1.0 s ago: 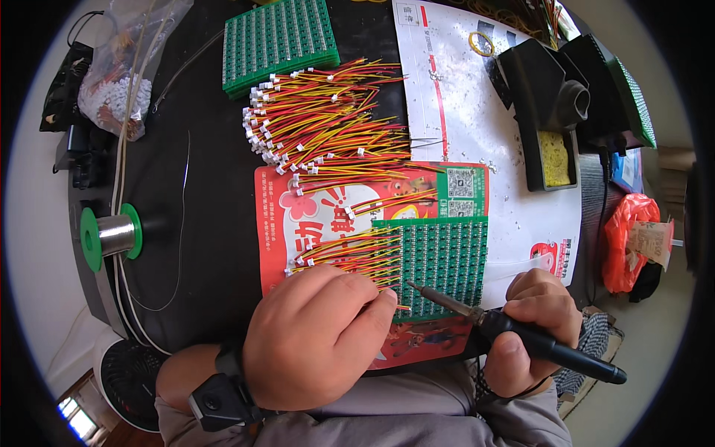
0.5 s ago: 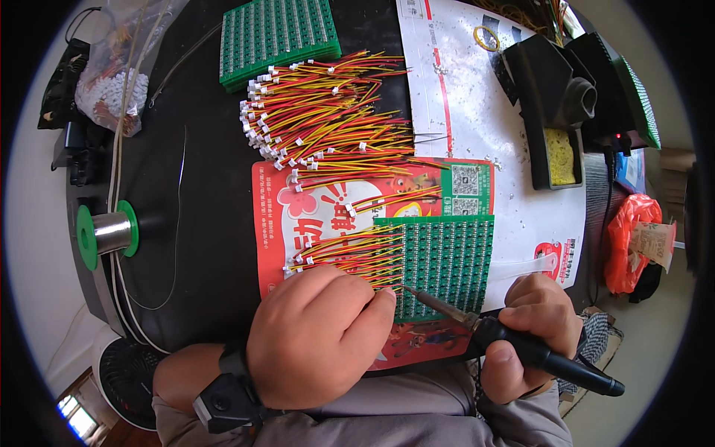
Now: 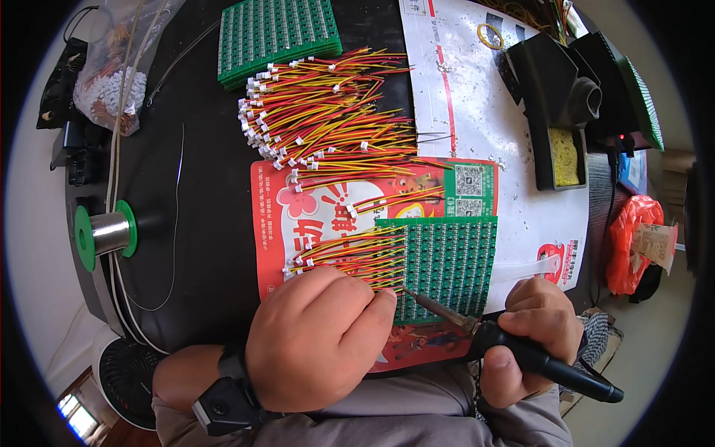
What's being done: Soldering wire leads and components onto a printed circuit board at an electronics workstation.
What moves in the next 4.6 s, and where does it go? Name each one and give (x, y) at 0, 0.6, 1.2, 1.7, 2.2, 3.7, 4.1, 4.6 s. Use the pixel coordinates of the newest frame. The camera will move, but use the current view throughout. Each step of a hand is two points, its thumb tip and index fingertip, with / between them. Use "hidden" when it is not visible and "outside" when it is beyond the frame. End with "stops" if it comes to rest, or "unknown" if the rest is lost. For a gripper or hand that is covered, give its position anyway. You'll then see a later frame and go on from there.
right hand: (475, 349)/(506, 319) (483, 353)/(512, 322) (476, 351)/(506, 320) (476, 358)/(506, 328) (477, 351)/(508, 322) (499, 373)/(527, 324) (484, 350)/(515, 320) (478, 350)/(509, 320)

